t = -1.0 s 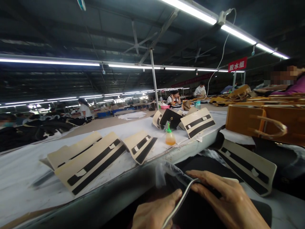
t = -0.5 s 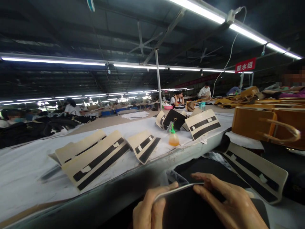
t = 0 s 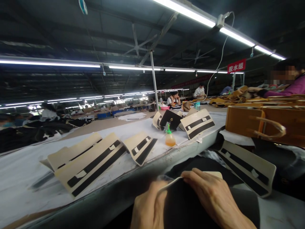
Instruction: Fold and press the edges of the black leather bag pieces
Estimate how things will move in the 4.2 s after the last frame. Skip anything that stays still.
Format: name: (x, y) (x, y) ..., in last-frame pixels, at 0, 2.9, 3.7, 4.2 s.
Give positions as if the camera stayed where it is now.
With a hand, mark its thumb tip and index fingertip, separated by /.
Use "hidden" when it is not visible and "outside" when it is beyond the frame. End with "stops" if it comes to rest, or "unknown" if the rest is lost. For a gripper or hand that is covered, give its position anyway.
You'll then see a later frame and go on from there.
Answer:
black leather bag piece with beige backing: (183, 205) (196, 190) (193, 193) (194, 200)
left hand: (163, 190)/(171, 189) (173, 185)/(179, 172) (176, 182)/(180, 179) (180, 180)/(189, 179)
right hand: (187, 177)/(182, 181) (211, 165)/(220, 171) (206, 173)/(215, 182) (202, 177)/(211, 186)

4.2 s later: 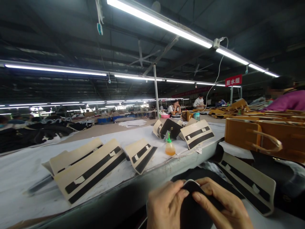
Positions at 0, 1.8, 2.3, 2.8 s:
black leather bag piece with beige backing: (193, 207) (199, 227) (188, 224) (192, 224)
left hand: (180, 188)/(189, 188) outside (186, 207)/(185, 212) (180, 202)/(183, 217)
right hand: (200, 184)/(209, 195) (199, 210)/(210, 226) unknown

